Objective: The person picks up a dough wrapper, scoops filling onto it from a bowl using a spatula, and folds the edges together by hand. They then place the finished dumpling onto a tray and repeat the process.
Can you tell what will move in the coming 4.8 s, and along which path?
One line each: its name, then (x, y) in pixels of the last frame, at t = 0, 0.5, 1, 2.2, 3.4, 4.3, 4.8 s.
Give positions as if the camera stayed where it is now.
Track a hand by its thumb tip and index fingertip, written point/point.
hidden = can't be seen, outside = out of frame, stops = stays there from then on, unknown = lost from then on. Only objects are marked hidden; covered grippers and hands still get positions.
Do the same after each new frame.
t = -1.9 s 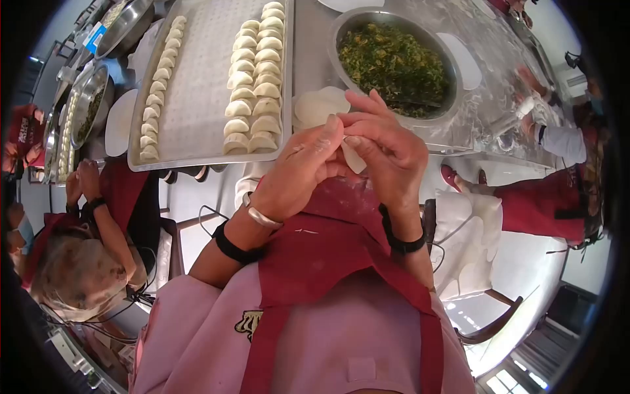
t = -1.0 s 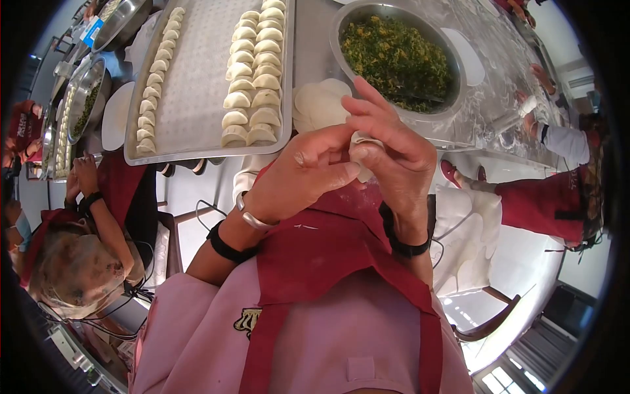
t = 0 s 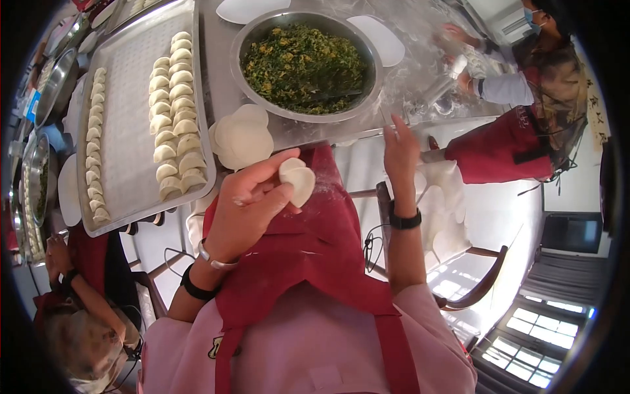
crescent dumpling: (296, 181) (318, 180) (320, 181) (301, 184) (298, 206) (274, 177) (267, 184)
left hand: (290, 186)/(295, 152) (310, 192)/(312, 147) (317, 188)/(325, 166) (291, 186)/(308, 170) (296, 196)/(300, 181) (285, 190)/(284, 152) (246, 160)/(281, 145)
right hand: (387, 128)/(392, 117) (366, 110)/(363, 102) (310, 189)/(309, 155) (307, 183)/(292, 162) (278, 196)/(277, 178) (272, 180)/(268, 152) (269, 176)/(260, 149)

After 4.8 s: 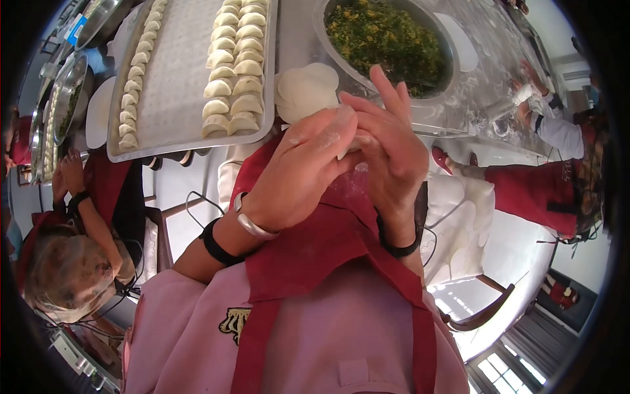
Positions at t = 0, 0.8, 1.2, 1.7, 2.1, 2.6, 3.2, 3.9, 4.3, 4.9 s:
crescent dumpling: (346, 144) (327, 138) (188, 105) (191, 126) (193, 127) (191, 128) stops
round dough wrapper / dumpling: (308, 98) (308, 98) (308, 98) (308, 98) (308, 98) (308, 98) (300, 96) (324, 112) (338, 140) (339, 160)
left hand: (338, 109)/(373, 107) (340, 111)/(354, 100) (192, 104)/(196, 87) (188, 128)/(196, 113) (186, 127)/(195, 113) (204, 130)/(212, 113) (295, 169)/(305, 164) (308, 159)/(317, 147) (331, 131)/(346, 123) (338, 156)/(348, 145)
right hand: (350, 136)/(348, 104) (337, 124)/(339, 91) (359, 138)/(357, 110) (357, 143)/(352, 121) (367, 132)/(364, 118) (314, 97)/(309, 79) (315, 93)/(314, 74) (346, 107)/(349, 98) (362, 117)/(362, 110) (431, 79)/(429, 76)

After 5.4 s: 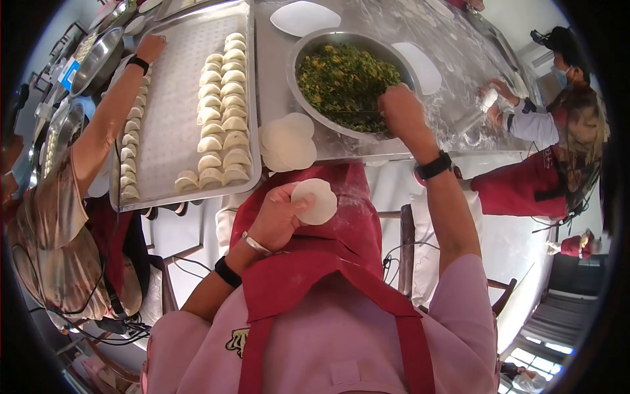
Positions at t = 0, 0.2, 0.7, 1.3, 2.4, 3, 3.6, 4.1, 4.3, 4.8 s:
round dough wrapper / dumpling: (314, 201) (311, 203) (306, 212) (303, 192) (283, 92) (301, 74) (310, 71) (316, 82) (316, 86) (317, 91)
flat metal spatula: (373, 114) (365, 108) (347, 81) (373, 97) (352, 92) (365, 77) (335, 78) (351, 93) stops
left hand: (312, 196)/(322, 188) (310, 197)/(319, 188) (304, 204)/(318, 192) (297, 185)/(313, 171) (271, 88)/(282, 80) (289, 69)/(300, 63) (287, 58)/(314, 56) (290, 70)/(320, 70) (292, 72)/(320, 75) (292, 78)/(321, 80)
right hand: (388, 106)/(386, 107) (379, 104)/(379, 103) (356, 70)/(355, 71) (396, 83)/(392, 87) (372, 88)/(364, 90) (390, 78)/(379, 77) (361, 100)/(356, 89) (388, 90)/(378, 89) (390, 91)/(380, 93) (395, 87)/(384, 88)

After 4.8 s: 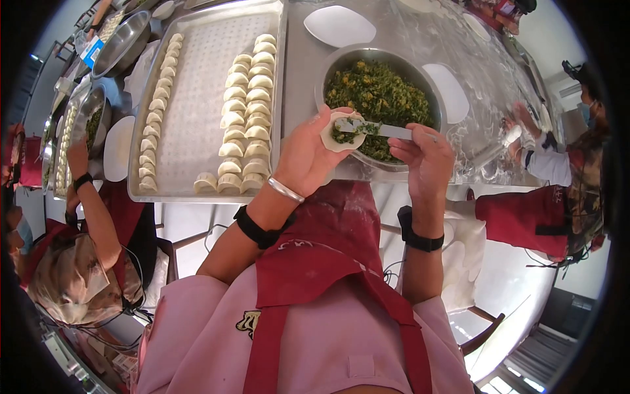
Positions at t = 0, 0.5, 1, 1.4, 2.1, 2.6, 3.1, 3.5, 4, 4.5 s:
round dough wrapper / dumpling: (344, 131) (342, 139) (337, 151) (348, 151) (357, 172) (360, 157) (359, 157) (358, 165) (362, 175) (354, 176)
flat metal spatula: (379, 129) (376, 142) (418, 150) (413, 151) (420, 132) stops
left hand: (321, 106)/(350, 110) (319, 113)/(347, 117) (313, 127)/(342, 130) (325, 127)/(354, 131) (366, 182)/(371, 157) (356, 159)/(362, 136) (356, 166)/(357, 140) (361, 176)/(363, 149) (358, 178)/(363, 154) (354, 183)/(359, 159)
right hand: (421, 127)/(411, 125) (413, 137)/(403, 134) (442, 150)/(440, 150) (427, 154)/(433, 148) (369, 176)/(373, 170) (376, 164)/(389, 143) (370, 169)/(379, 149) (373, 170)/(377, 160) (366, 178)/(375, 160) (364, 181)/(372, 166)

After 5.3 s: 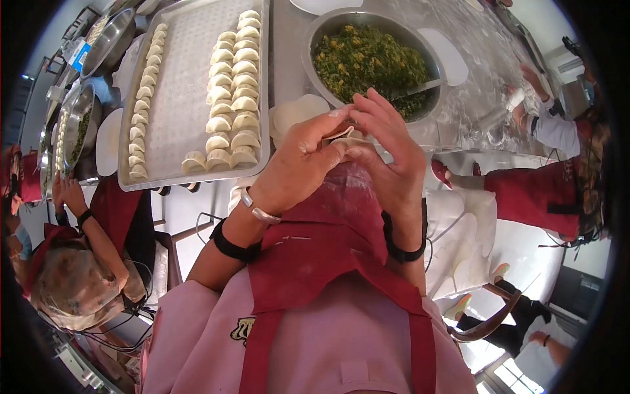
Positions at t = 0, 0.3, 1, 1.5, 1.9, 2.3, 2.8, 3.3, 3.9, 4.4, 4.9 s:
round dough wrapper / dumpling: (345, 137) (356, 137) (353, 134) (343, 140) (343, 148) (342, 140) (351, 161) (344, 151) (340, 149) (343, 149) (346, 146)
left hand: (347, 145)/(355, 110) (348, 146)/(356, 118) (349, 145)/(356, 112) (348, 152)/(351, 116) (348, 155)/(352, 115) (342, 152)/(343, 116) (345, 168)/(355, 138) (341, 163)/(345, 136) (343, 160)/(347, 130) (331, 145)/(350, 120) (333, 145)/(352, 115)
right hand: (352, 146)/(354, 125) (363, 138)/(367, 121) (357, 142)/(366, 113) (351, 146)/(354, 131) (343, 152)/(345, 138) (344, 142)/(347, 132) (333, 164)/(334, 137) (331, 156)/(336, 140) (341, 151)/(339, 123) (344, 140)/(345, 108) (358, 139)/(359, 128)

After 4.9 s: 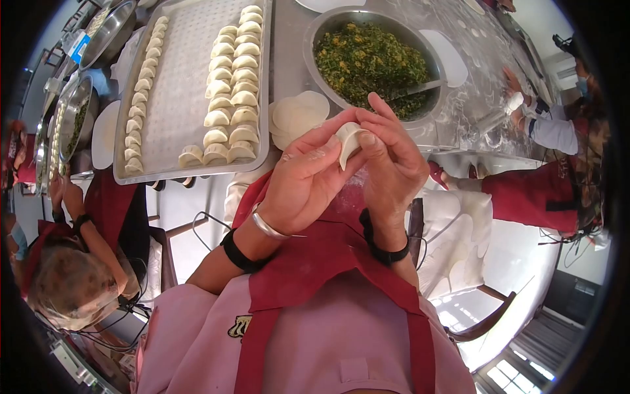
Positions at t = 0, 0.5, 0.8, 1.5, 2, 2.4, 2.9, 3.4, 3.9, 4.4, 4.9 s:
round dough wrapper / dumpling: (348, 141) (343, 153) (345, 156) (340, 149) (340, 170) (340, 178) (323, 152) (229, 147) (186, 136) (194, 137) (189, 135)
left hand: (336, 139)/(355, 111) (322, 130)/(358, 122) (318, 129)/(355, 128) (312, 126)/(348, 125) (317, 128)/(353, 137) (319, 129)/(357, 148) (300, 119)/(341, 121) (245, 148)/(249, 120) (187, 137)/(192, 122) (190, 138)/(195, 127) (269, 128)/(273, 109)
right hand: (361, 135)/(362, 124) (350, 148)/(351, 129) (344, 160)/(343, 142) (341, 143)/(342, 134) (334, 157)/(334, 142) (331, 164)/(329, 151) (326, 155)/(326, 122) (298, 152)/(293, 112) (328, 145)/(321, 134) (334, 145)/(327, 135) (355, 147)/(350, 135)

